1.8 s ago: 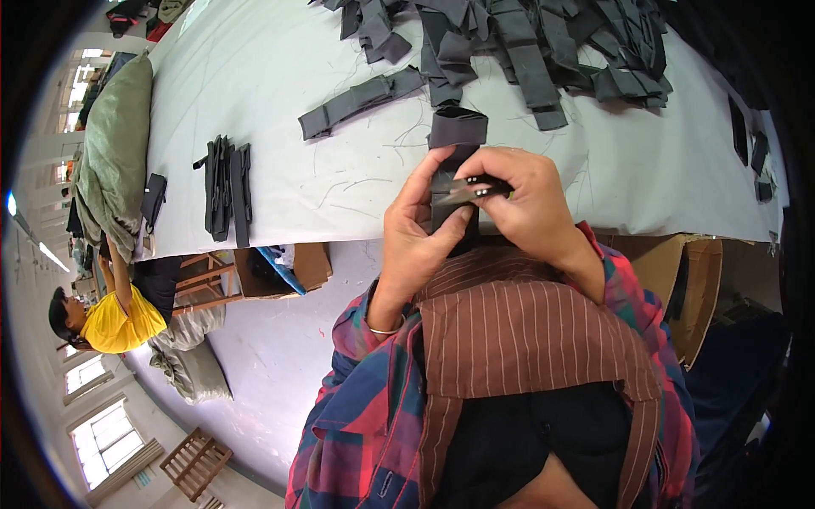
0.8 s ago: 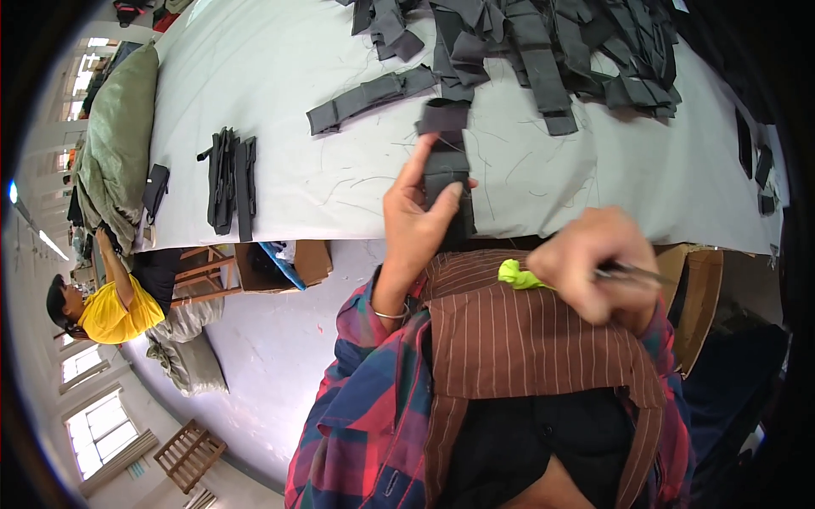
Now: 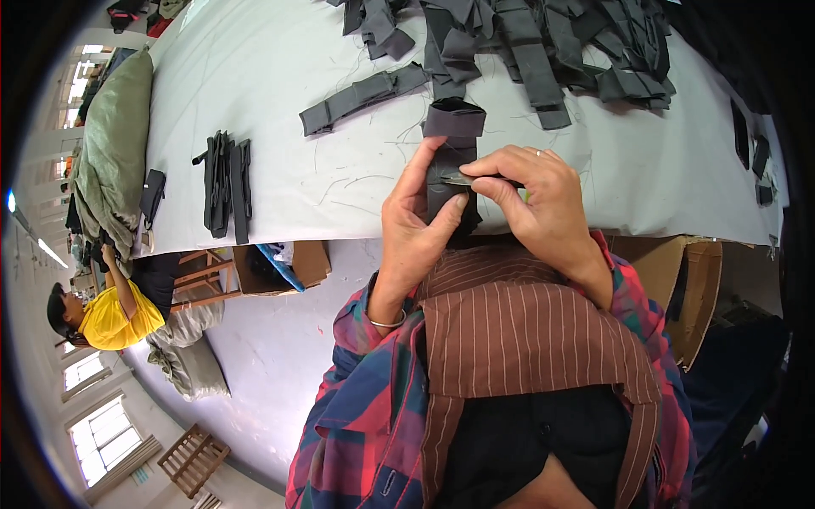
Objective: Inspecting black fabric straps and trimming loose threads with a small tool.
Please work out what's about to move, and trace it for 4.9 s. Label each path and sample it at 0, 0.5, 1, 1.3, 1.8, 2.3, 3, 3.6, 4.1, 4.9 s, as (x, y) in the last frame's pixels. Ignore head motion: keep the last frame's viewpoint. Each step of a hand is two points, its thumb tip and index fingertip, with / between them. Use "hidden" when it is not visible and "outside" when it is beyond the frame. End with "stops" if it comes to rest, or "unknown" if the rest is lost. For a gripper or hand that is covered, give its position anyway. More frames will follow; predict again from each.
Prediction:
black fabric strap: (451, 160) (455, 156) (456, 162) (456, 163) (456, 164) (458, 165) (456, 161) (466, 151) (454, 175) (479, 158)
thread snips with green ribbon: (476, 181) (481, 175) (483, 179) (481, 180) (480, 183) (495, 175) (518, 179) (479, 170) (494, 194) (550, 97)
left hand: (465, 198)/(437, 135) (467, 199)/(440, 133) (468, 203)/(441, 136) (465, 203)/(442, 134) (473, 203)/(443, 135) (475, 205)/(444, 140) (473, 201)/(438, 130) (469, 212)/(409, 115) (470, 209)/(404, 111) (472, 171)/(467, 155)
right hand: (478, 182)/(480, 174) (479, 178)/(480, 170) (484, 180)/(487, 174) (478, 181)/(482, 177) (478, 185)/(486, 180) (483, 189)/(481, 176) (482, 185)/(481, 186) (458, 188)/(451, 185) (490, 180)/(481, 160) (499, 104)/(505, 107)

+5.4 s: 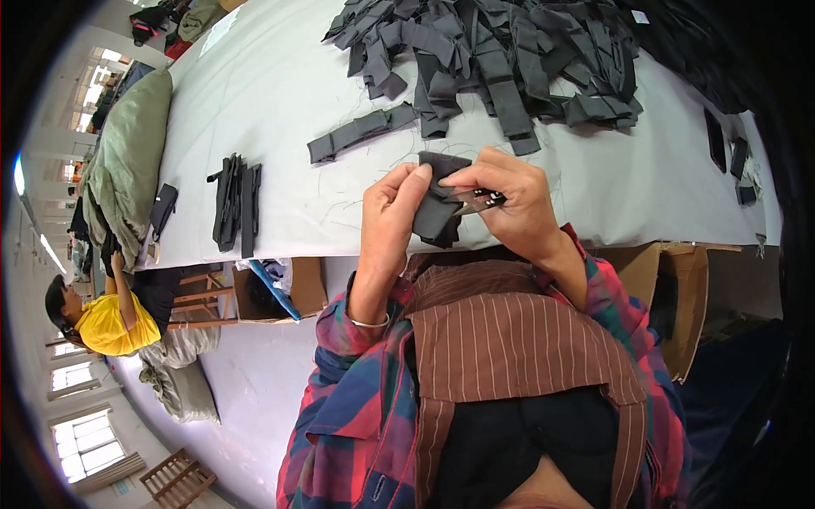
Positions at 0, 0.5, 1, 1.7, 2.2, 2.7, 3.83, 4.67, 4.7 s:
black fabric strap: (436, 201) (436, 206) (436, 216) (426, 212) (430, 204) (432, 205) (397, 167) (408, 170) (407, 171)
thread snips with green ribbon: (476, 197) (478, 166) (465, 181) (475, 178) (470, 174) (466, 175) (459, 195) (453, 201) (468, 191)
left hand: (419, 167)/(436, 182) (419, 186)/(425, 203) (420, 200)/(424, 215) (410, 196)/(413, 218) (407, 190)/(412, 211) (412, 191)/(417, 213) (416, 204)/(388, 198) (424, 207)/(406, 203) (424, 207)/(405, 203)
right hand: (471, 193)/(454, 179) (482, 180)/(476, 156) (471, 186)/(464, 171) (476, 187)/(475, 171) (471, 186)/(473, 167) (473, 186)/(471, 168) (457, 205)/(456, 189) (450, 203)/(452, 191) (452, 199)/(454, 187)

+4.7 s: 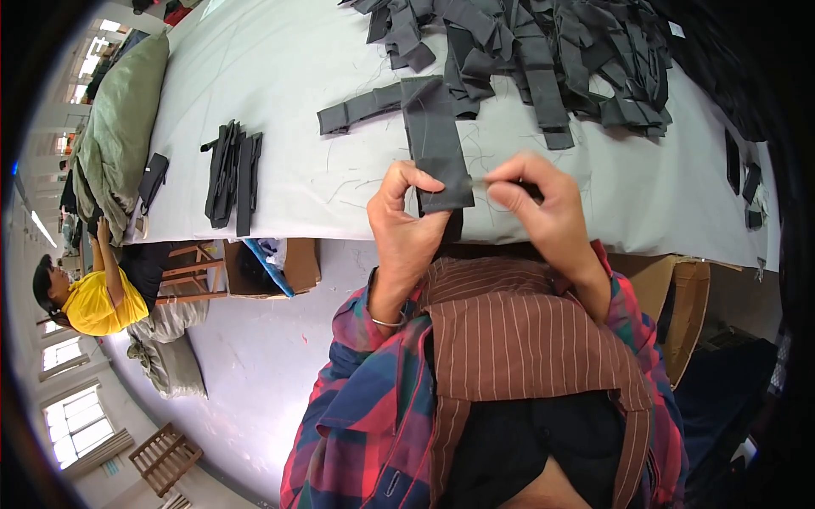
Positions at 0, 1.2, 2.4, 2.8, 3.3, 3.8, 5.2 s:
black fabric strap: (437, 153) (451, 168) (466, 173) (440, 152) (473, 168) (450, 188) (460, 202)
thread snips with green ribbon: (507, 185) (493, 171) (520, 149) (510, 166) (501, 170) (495, 180) (503, 207)
left hand: (452, 195)/(433, 189) (444, 189)/(437, 175) (461, 207)/(454, 198) (446, 202)/(446, 191) (462, 184)/(431, 135) (466, 164)/(443, 142) (467, 175)/(454, 153)
right hand: (488, 192)/(492, 179) (489, 178)/(490, 165) (490, 154)/(494, 132) (481, 161)/(502, 168) (476, 177)/(493, 171) (484, 184)/(491, 176) (505, 213)/(514, 207)

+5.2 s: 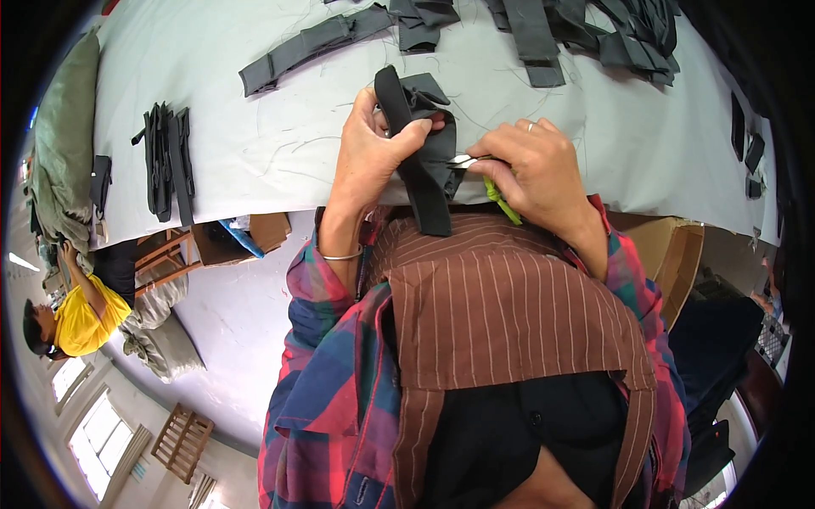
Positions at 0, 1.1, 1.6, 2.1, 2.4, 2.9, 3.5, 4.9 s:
black fabric strap: (420, 155) (422, 155) (418, 155) (378, 154) (381, 150) (320, 145) (355, 133) (385, 130)
thread snips with green ribbon: (474, 160) (466, 162) (478, 141) (496, 208) (460, 193) (486, 181) (470, 105) (493, 96)
left hand: (427, 123)/(410, 95) (427, 120)/(414, 96) (423, 124)/(408, 96) (367, 122)/(350, 93) (354, 116)/(347, 84) (268, 129)/(288, 94) (310, 103)/(337, 66) (334, 108)/(357, 86)
right hand: (476, 166)/(488, 160) (457, 170)/(470, 162) (466, 154)/(474, 141) (474, 217)/(470, 214) (451, 198)/(451, 185) (474, 189)/(469, 160) (424, 141)/(426, 129) (460, 115)/(454, 110)

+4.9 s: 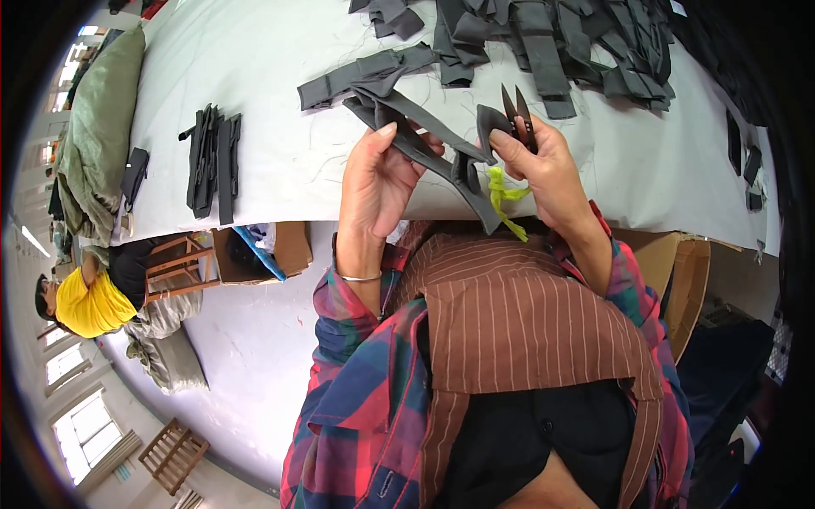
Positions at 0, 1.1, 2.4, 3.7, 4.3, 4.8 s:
black fabric strap: (430, 146) (455, 154) (455, 125) (445, 149) (197, 159) (201, 160)
thread snips with green ribbon: (518, 121) (498, 120) (510, 168) (531, 124) (558, 123) (630, 123)
left hand: (390, 124)/(407, 109) (443, 187)/(443, 138) (450, 171)/(438, 138) (411, 139)/(416, 106) (194, 145)/(171, 141) (338, 126)/(331, 96)
right hand: (492, 135)/(486, 133) (467, 135)/(475, 144) (485, 171)/(477, 163) (512, 140)/(494, 126) (542, 127)/(522, 131) (617, 119)/(592, 118)

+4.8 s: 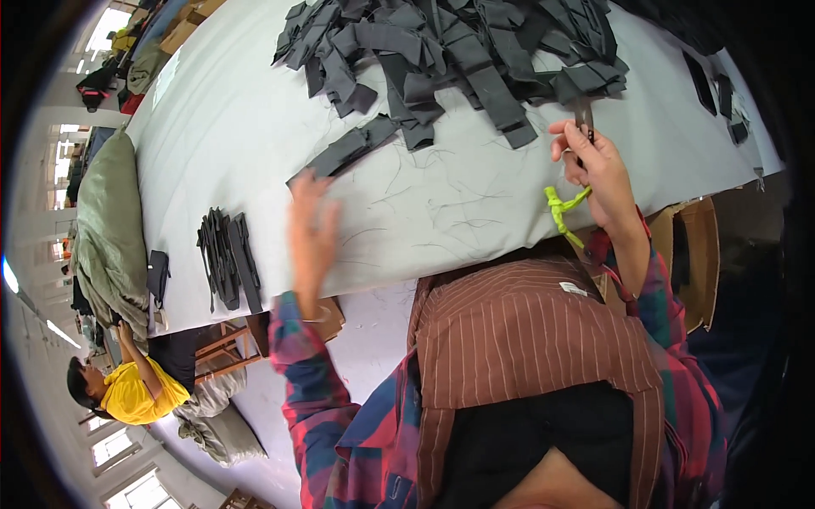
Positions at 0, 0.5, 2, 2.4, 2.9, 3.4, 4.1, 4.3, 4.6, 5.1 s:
thread snips with green ribbon: (583, 123) (565, 122) (464, 114) (457, 130) (439, 128) (427, 185) (424, 178) (456, 146) (411, 206) (416, 212)
black fabric strap: (494, 94) (494, 94) (450, 176) (429, 196) (431, 201) (405, 220) (413, 222) (405, 234) (422, 231) (424, 237)
left hand: (329, 208)/(314, 182) (518, 264)/(534, 253) (432, 149)/(417, 143) (408, 174)/(423, 180) (406, 179)/(421, 181) (370, 192)/(405, 184) (380, 206)/(408, 179) (374, 210)/(401, 178) (387, 209)/(412, 205) (386, 212)/(417, 212)
right hand: (569, 125)/(547, 132) (548, 120)/(537, 115) (469, 115)/(463, 103) (464, 133)/(461, 123) (450, 132)/(447, 122) (436, 185)/(424, 171) (433, 177)/(424, 163) (451, 152)/(444, 144) (418, 210)/(408, 193) (419, 216)/(414, 200)

